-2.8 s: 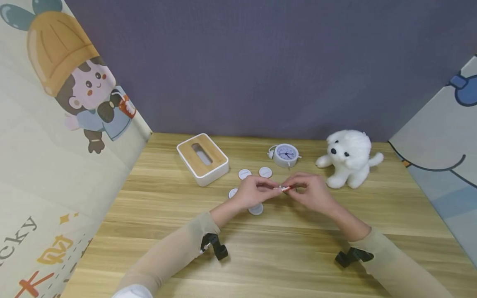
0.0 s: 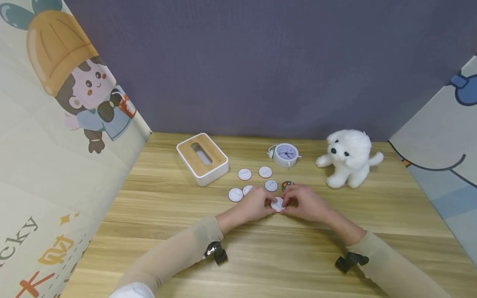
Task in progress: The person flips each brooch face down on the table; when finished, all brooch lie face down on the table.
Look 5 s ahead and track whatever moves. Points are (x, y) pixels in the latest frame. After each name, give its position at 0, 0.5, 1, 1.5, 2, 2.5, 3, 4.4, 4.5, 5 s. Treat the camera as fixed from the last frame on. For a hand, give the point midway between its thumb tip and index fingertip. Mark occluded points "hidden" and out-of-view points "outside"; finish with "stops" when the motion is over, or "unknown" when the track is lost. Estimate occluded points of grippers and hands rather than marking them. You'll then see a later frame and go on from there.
round green patterned brooch with white back: (288, 186) (287, 188) (289, 188) (288, 187) (287, 189) (287, 182) (286, 175) (286, 179) (286, 181) (286, 186)
left hand: (280, 208) (280, 204) (287, 191) (286, 190) (286, 189) (286, 181) (285, 172) (288, 183) (288, 184) (288, 189)
right hand: (285, 211) (293, 192) (300, 186) (297, 189) (293, 190) (293, 186) (294, 176) (292, 185) (292, 186) (291, 192)

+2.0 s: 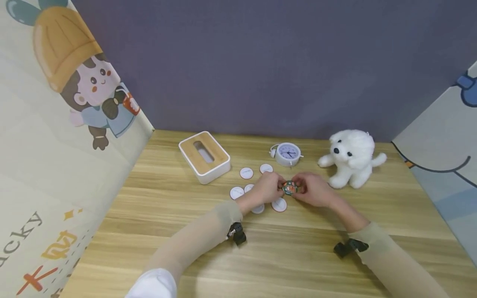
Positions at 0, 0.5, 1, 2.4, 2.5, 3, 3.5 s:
round green patterned brooch with white back: (289, 188) (289, 181) (289, 175) (288, 179) (288, 180) (288, 185) (288, 188)
left hand: (287, 188) (288, 180) (287, 171) (290, 183) (290, 184) (290, 188) (289, 192)
right hand: (295, 190) (295, 186) (297, 176) (294, 185) (294, 186) (293, 191) (293, 195)

